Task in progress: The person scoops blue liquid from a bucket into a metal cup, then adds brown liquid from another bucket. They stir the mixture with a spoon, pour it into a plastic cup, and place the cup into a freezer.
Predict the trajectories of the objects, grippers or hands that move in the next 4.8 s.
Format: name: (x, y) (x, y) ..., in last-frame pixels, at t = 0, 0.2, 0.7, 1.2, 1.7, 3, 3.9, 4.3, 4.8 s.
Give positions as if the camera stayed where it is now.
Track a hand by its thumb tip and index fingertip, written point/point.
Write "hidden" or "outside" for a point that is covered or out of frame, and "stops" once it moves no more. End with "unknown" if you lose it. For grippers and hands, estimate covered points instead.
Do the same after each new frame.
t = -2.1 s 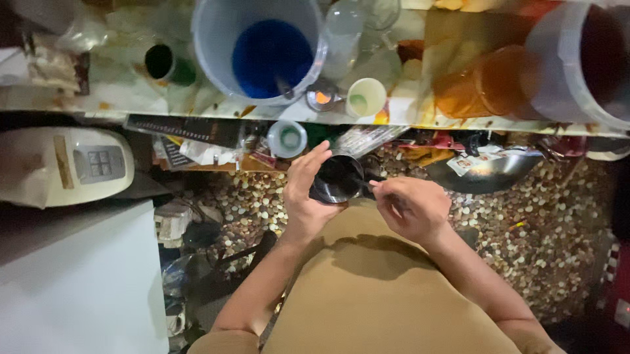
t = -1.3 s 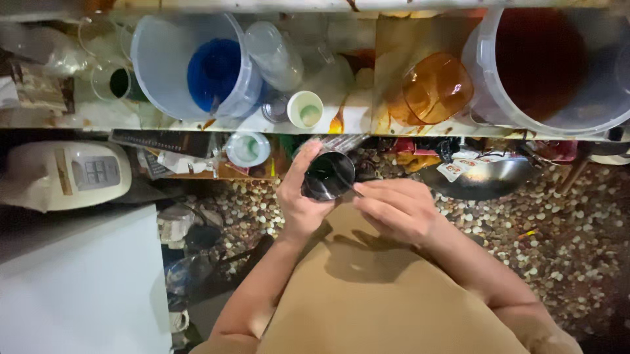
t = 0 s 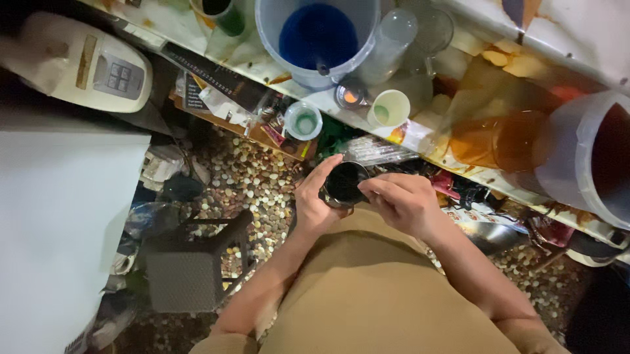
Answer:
metal cup: (345, 184) (329, 178) (304, 174) (296, 176) (296, 180) (291, 168) (339, 158) stops
metal stirring spoon: (360, 185) (343, 179) (308, 170) (300, 173) (307, 188) (306, 160) (360, 149) (369, 156) (362, 151)
left hand: (349, 199)/(338, 156) (335, 197)/(321, 152) (307, 195)/(296, 147) (298, 197)/(287, 148) (302, 201)/(289, 153) (300, 181)/(274, 140) (353, 174)/(329, 125) (357, 179)/(337, 128) (355, 175)/(332, 126)
right hand: (369, 192)/(363, 185) (351, 184)/(348, 179) (319, 178)/(313, 173) (311, 179)/(304, 174) (312, 187)/(310, 186) (319, 169)/(312, 162) (372, 160)/(367, 150) (375, 163)/(375, 157) (372, 158)/(373, 153)

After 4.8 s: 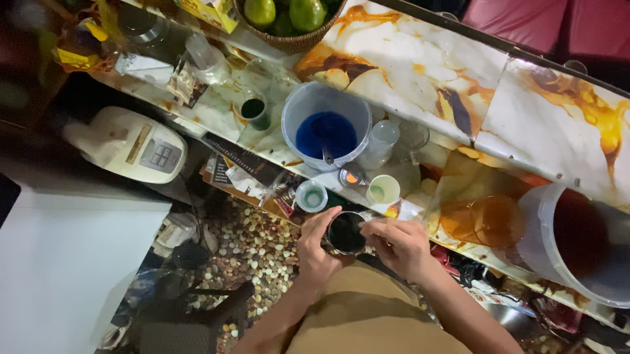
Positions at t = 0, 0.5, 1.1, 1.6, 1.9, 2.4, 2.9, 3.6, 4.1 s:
metal cup: (345, 233) (345, 228) (339, 224) (329, 223) (328, 223) (327, 221) (325, 220) (333, 219) (341, 220)
metal stirring spoon: (361, 228) (363, 224) (360, 223) (351, 218) (349, 220) (345, 215) (340, 215) (351, 211) (361, 209)
left hand: (356, 249)/(337, 207) (357, 241)/(336, 203) (352, 237)/(329, 201) (344, 233)/(318, 199) (345, 233)/(317, 199) (342, 234)/(316, 199) (340, 235)/(313, 199) (346, 230)/(319, 197) (355, 231)/(327, 198)
right hand: (369, 234)/(370, 230) (367, 231)/(366, 226) (363, 228)/(363, 224) (358, 220)/(356, 216) (356, 223)/(355, 219) (353, 221)/(350, 214) (346, 223)/(342, 216) (360, 220)/(355, 209) (369, 213)/(365, 206)

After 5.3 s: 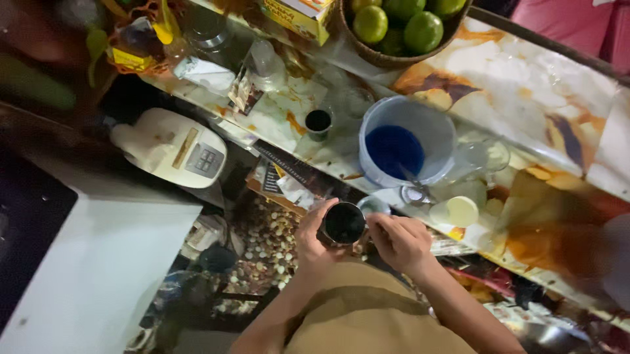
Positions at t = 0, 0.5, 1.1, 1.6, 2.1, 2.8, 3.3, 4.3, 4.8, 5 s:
metal cup: (343, 224) (328, 225) (344, 203) (352, 204) (345, 196) (296, 151) (302, 143) (308, 139) stops
metal stirring spoon: (367, 218) (352, 221) (366, 193) (374, 199) (369, 190) (314, 169) (334, 154) (343, 149) stops
left hand: (355, 237)/(334, 201) (339, 239)/(321, 199) (356, 214)/(335, 177) (367, 218)/(342, 181) (357, 208)/(338, 171) (303, 169)/(286, 135) (303, 162)/(294, 130) (302, 151)/(308, 129) (301, 141)/(313, 124) (301, 142)/(311, 129)
right hand: (371, 221)/(373, 217) (355, 224)/(357, 219) (375, 199)/(373, 192) (380, 207)/(379, 199) (377, 197)/(376, 188) (331, 198)/(328, 193) (352, 182)/(350, 179) (346, 165)/(347, 159) stops

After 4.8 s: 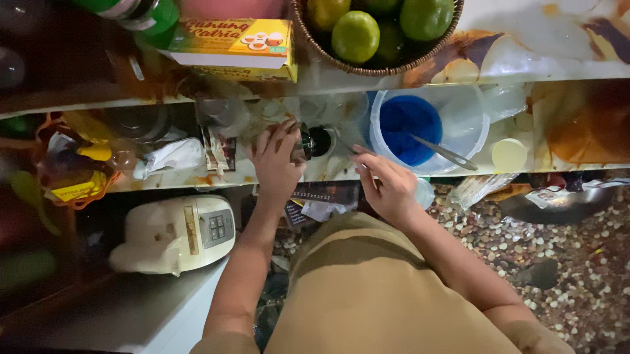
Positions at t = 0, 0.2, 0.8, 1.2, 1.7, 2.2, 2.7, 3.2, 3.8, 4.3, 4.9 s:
metal cup: (299, 144) (298, 142) (291, 141) (280, 139) (281, 131) (281, 127) (284, 131) (321, 204) (353, 207) (365, 200) (370, 208)
metal stirring spoon: (351, 147) (349, 146) (348, 146) (346, 146) (351, 147) (355, 149) (358, 158) (344, 197) (353, 187) (362, 179) (375, 186)
left hand: (293, 153)/(297, 132) (293, 154)/(297, 137) (291, 153)/(298, 134) (290, 150)/(296, 132) (304, 143)/(308, 127) (299, 142)/(315, 125) (290, 145)/(292, 122) (331, 220)/(310, 181) (361, 230)/(346, 187) (330, 185)/(315, 171) (344, 150)/(308, 125)
right hand: (362, 163)/(357, 158) (365, 163)/(359, 159) (365, 162)/(360, 158) (365, 163)/(362, 161) (367, 165)/(364, 164) (375, 166)/(371, 165) (390, 169)/(388, 169) (353, 193)/(347, 185) (356, 232)/(365, 186) (357, 222)/(366, 178) (354, 223)/(375, 186)

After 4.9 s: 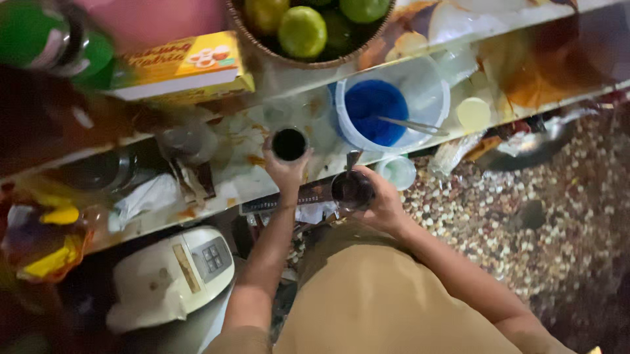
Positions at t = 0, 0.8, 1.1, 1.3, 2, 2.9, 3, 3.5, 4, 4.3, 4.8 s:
metal cup: (352, 191) (420, 201) (498, 172) (538, 147) (497, 105) (501, 115) (501, 115) (501, 115) (501, 115) (501, 115) hidden
metal stirring spoon: (351, 167) (416, 180) (502, 150) (551, 127) (510, 92) (517, 92) (517, 92) hidden hidden hidden hidden
clear plastic cup of dark green liquid: (288, 145) (368, 187) (424, 184) (458, 177) (491, 159) (492, 195) (497, 205) (560, 265) outside outside outside
left hand: (314, 143)/(273, 128) (373, 204)/(353, 173) (414, 206)/(394, 170) (444, 201)/(427, 163) (475, 189)/(460, 154) (476, 219)/(466, 180) (478, 228)/(472, 187) (525, 285)/(528, 237) (600, 313)/(618, 253) outside outside
right hand: (342, 210)/(352, 169) (400, 221)/(407, 180) (456, 198)/(471, 154) (476, 170)/(507, 136) (444, 130)/(480, 98) (453, 220)/(476, 177) (450, 225)/(475, 186) (488, 264)/(528, 238) (588, 286)/outside outside outside

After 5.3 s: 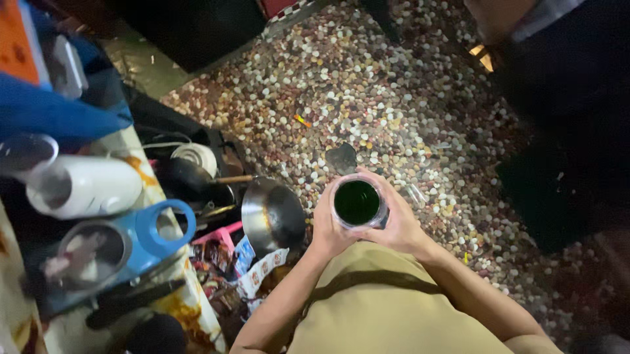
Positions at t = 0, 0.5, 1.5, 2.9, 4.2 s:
clear plastic cup of dark green liquid: (357, 202) (365, 92) outside outside outside
left hand: (375, 221)/(350, 179) (376, 105)/(358, 74) outside outside outside
right hand: (352, 234)/(361, 173) (360, 118)/(369, 67) outside outside outside

